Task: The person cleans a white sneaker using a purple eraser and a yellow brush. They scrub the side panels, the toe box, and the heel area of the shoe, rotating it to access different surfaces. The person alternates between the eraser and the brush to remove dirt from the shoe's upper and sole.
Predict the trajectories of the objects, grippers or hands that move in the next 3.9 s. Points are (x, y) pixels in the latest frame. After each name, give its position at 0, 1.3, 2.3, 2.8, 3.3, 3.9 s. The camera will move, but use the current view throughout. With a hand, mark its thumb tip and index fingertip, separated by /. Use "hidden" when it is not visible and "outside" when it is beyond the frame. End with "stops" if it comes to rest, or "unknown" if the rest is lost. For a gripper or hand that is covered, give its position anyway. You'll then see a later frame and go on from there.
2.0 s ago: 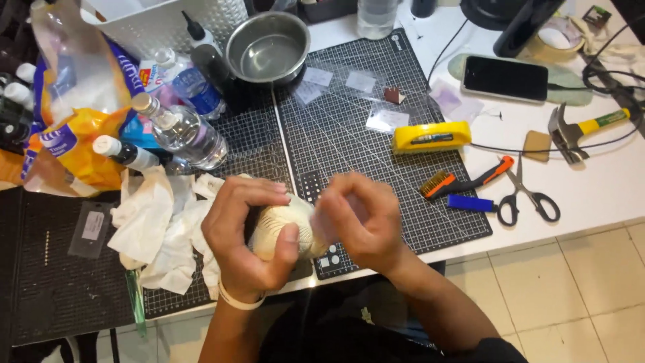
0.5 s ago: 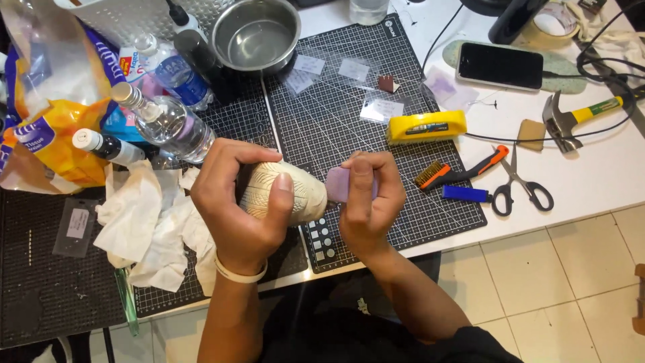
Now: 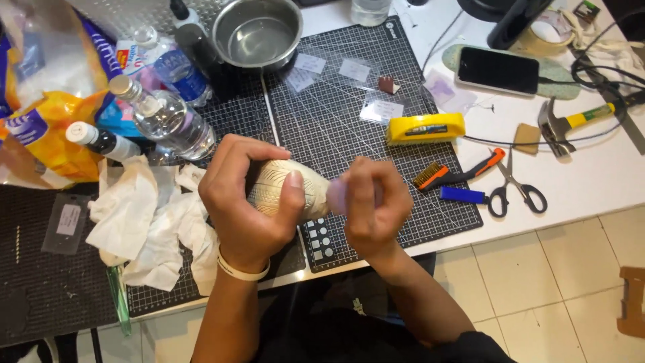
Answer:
white sneaker: (285, 192) (281, 192) (270, 226) (269, 235) (256, 232) (252, 239)
purple eraser: (349, 196) (346, 205) (329, 227) (301, 195) (314, 252) (304, 235)
left hand: (292, 172)/(283, 162) (306, 174)/(295, 164) (271, 218)/(268, 200) (276, 228)/(273, 207) (263, 234)/(261, 212) (242, 247)/(244, 221)
right hand: (360, 172)/(350, 180) (351, 185)/(342, 192) (323, 210)/(318, 217) (296, 168)/(292, 182) (306, 236)/(302, 245) (296, 215)/(291, 224)

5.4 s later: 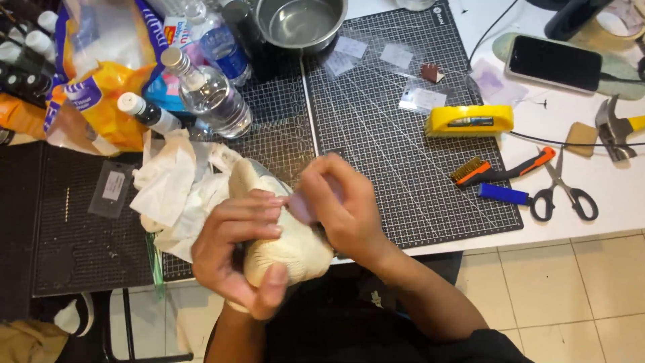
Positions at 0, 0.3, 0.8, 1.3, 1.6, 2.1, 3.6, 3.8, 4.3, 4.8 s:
white sneaker: (280, 227) (275, 225) (285, 227) (280, 210) (278, 212) (283, 222) stops
purple eraser: (310, 202) (328, 254) (313, 206) (320, 225) (318, 230) (305, 203) (326, 246) (318, 236) (298, 186) (306, 183)
left hand: (283, 260)/(279, 229) (279, 267)/(276, 235) (299, 268)/(295, 235) (304, 267)/(295, 237) (306, 277)/(296, 249) (316, 288)/(306, 262) (288, 301)/(281, 274) (296, 301)/(288, 269) (305, 294)/(297, 270) (304, 300)/(293, 275)
right hand: (308, 175)/(306, 189) (317, 239)/(318, 246) (305, 178)/(313, 195) (304, 203)/(314, 218) (306, 204)/(315, 224) (297, 178)/(308, 197) (312, 238)/(316, 252) (300, 220)/(312, 232) (286, 162)/(292, 179) (293, 168)/(300, 176)

